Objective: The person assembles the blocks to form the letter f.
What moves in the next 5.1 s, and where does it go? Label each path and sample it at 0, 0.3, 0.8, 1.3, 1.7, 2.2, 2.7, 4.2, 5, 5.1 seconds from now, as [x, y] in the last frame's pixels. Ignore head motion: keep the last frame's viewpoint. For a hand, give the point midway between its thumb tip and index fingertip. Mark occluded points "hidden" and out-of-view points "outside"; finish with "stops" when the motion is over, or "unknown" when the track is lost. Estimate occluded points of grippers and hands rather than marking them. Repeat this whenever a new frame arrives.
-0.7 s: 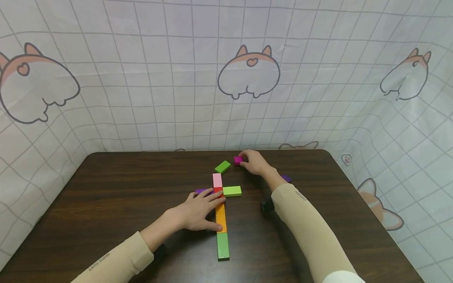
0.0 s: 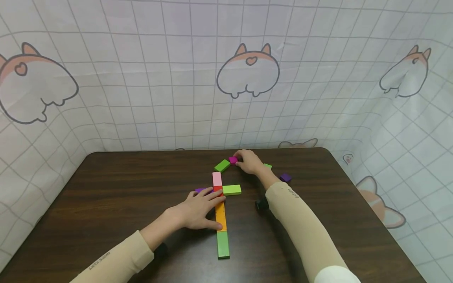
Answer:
small green cube block: [268, 167] [268, 167] [268, 167] [268, 167] [268, 167] [268, 167] [266, 168] [252, 162] [245, 162] [245, 162]
right hand: [234, 159] [235, 158] [240, 159] [248, 160] [259, 160] [265, 164] [265, 167] [251, 161] [245, 161] [244, 161]

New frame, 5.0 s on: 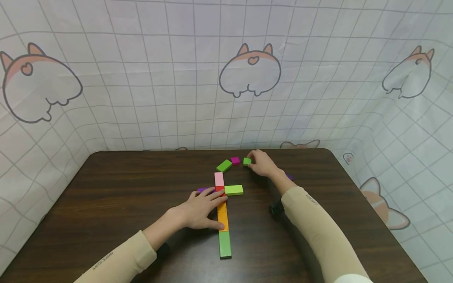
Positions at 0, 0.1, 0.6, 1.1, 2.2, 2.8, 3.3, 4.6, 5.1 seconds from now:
right hand: [247, 161] [246, 161] [244, 159] [244, 159] [246, 160] [258, 161] [273, 165] [285, 176] [285, 177]

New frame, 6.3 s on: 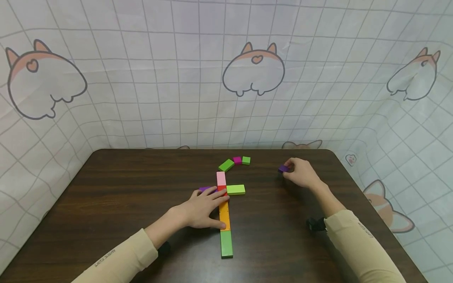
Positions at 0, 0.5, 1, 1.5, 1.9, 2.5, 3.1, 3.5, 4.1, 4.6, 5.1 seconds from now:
dark purple block: [283, 169] [278, 164] [270, 161] [264, 161] [261, 160] [259, 161] [258, 162] stops
right hand: [282, 169] [276, 164] [269, 161] [263, 162] [260, 161] [258, 162] [258, 162] [256, 162] stops

